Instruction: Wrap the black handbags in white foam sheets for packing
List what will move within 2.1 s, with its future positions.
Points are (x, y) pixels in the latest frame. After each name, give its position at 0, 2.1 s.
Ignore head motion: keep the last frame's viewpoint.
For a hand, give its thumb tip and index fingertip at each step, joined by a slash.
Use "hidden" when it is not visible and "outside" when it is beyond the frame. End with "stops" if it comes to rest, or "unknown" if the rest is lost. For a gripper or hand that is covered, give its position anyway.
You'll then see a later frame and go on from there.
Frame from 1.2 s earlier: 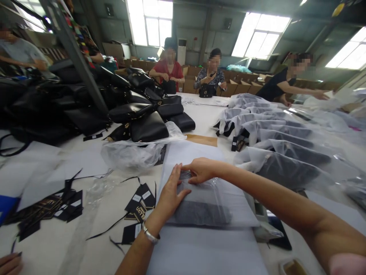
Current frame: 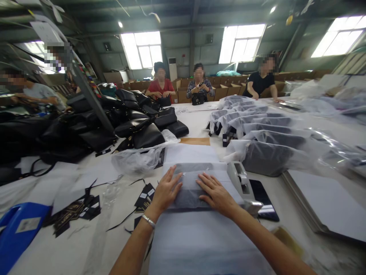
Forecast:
foam-wrapped black handbag: (196, 186) (193, 153)
left hand: (181, 184)/(182, 174) (176, 161)/(170, 161)
right hand: (202, 195)/(196, 181) (224, 155)/(225, 144)

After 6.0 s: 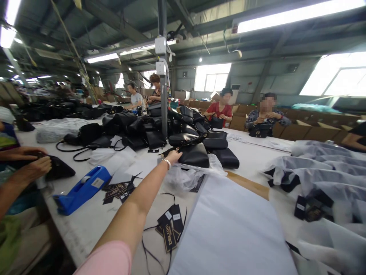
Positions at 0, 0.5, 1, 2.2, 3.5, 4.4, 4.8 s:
black handbag with gold zippers: (193, 156) (201, 152) (232, 186) hidden outside outside outside
left hand: (184, 147)/(183, 147) (193, 147)/(194, 148) (217, 185)/(214, 174) outside outside outside outside

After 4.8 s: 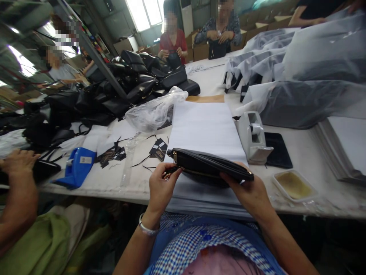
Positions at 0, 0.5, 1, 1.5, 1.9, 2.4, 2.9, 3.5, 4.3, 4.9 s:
black handbag with gold zippers: (210, 168) (206, 166) (205, 164) (207, 164) (209, 159) (206, 159) stops
left hand: (181, 168)/(175, 167) (178, 166)/(176, 162) (180, 169)/(178, 164) (179, 163)/(176, 161) (183, 165)/(180, 163) (149, 168)/(151, 167) (141, 169)/(145, 167) (125, 184)/(131, 184) (148, 175)/(150, 176) (142, 174)/(144, 175)
right hand: (224, 173)/(224, 168) (219, 170)/(226, 159) (216, 168)/(227, 157) (220, 168)/(226, 161) (225, 159)/(235, 152) unknown

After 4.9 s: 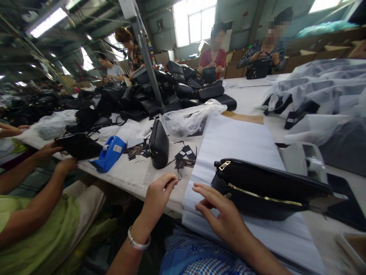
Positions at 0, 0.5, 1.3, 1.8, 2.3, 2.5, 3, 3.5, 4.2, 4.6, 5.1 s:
black hang tag with string: (181, 163) (219, 230) (233, 237) (236, 218) (243, 206) (244, 205) hidden hidden hidden hidden hidden
left hand: (176, 181)/(178, 182) (201, 189)/(206, 187) (240, 218)/(244, 217) (230, 194)/(228, 196) (213, 169)/(215, 164) (218, 166)/(218, 159) (230, 185)/(229, 179) (233, 190)/(226, 180) (232, 197)/(231, 199) (223, 181)/(226, 177) (227, 187)/(227, 180)
right hand: (200, 205)/(192, 190) (219, 208)/(217, 214) (231, 215)/(225, 177) (236, 204)/(234, 194) (252, 192)/(246, 189) (257, 182)/(248, 176) (260, 206)/(255, 205) (248, 201)/(244, 197) (245, 201)/(241, 199) (248, 198)/(242, 192) (241, 195)/(232, 189)

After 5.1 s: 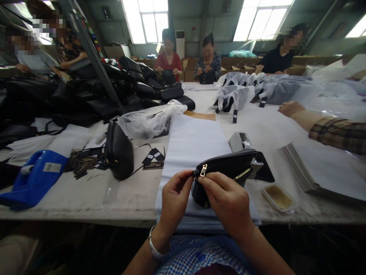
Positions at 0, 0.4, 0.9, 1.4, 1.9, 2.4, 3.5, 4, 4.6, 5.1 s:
black hang tag with string: hidden hidden hidden hidden (204, 225) (203, 225) (208, 210) (207, 210) (213, 182) (199, 183)
left hand: (193, 179)/(193, 173) (193, 180)/(188, 172) (185, 179)/(182, 175) (181, 183)/(175, 173) (190, 188)/(181, 170) (188, 186)/(184, 170) (184, 177)/(179, 160) (195, 178)/(186, 160) (183, 174)/(180, 162) (194, 185)/(190, 169)
right hand: (204, 182)/(197, 179) (202, 182)/(195, 176) (206, 186)/(200, 179) (206, 196)/(201, 185) (198, 188)/(193, 185) (199, 187)/(194, 184) (215, 223)/(207, 186) (218, 209)/(209, 199) (214, 193)/(209, 185) (203, 188)/(191, 172)

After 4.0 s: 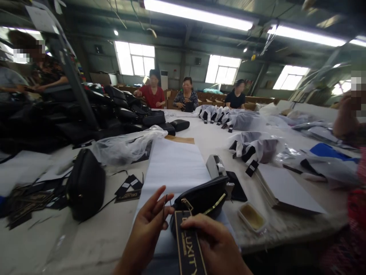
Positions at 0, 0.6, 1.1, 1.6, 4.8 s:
black hang tag with string: (190, 246) (193, 208) (179, 212) (177, 220) (153, 204)
left hand: (170, 207)/(162, 187) (156, 204)/(156, 189) (168, 214)/(163, 196) (163, 223)/(165, 201) (30, 177)/(18, 177)
right hand: (189, 239)/(181, 228) (186, 221)/(180, 213) (176, 217)/(164, 200) (180, 217)/(184, 186) unknown

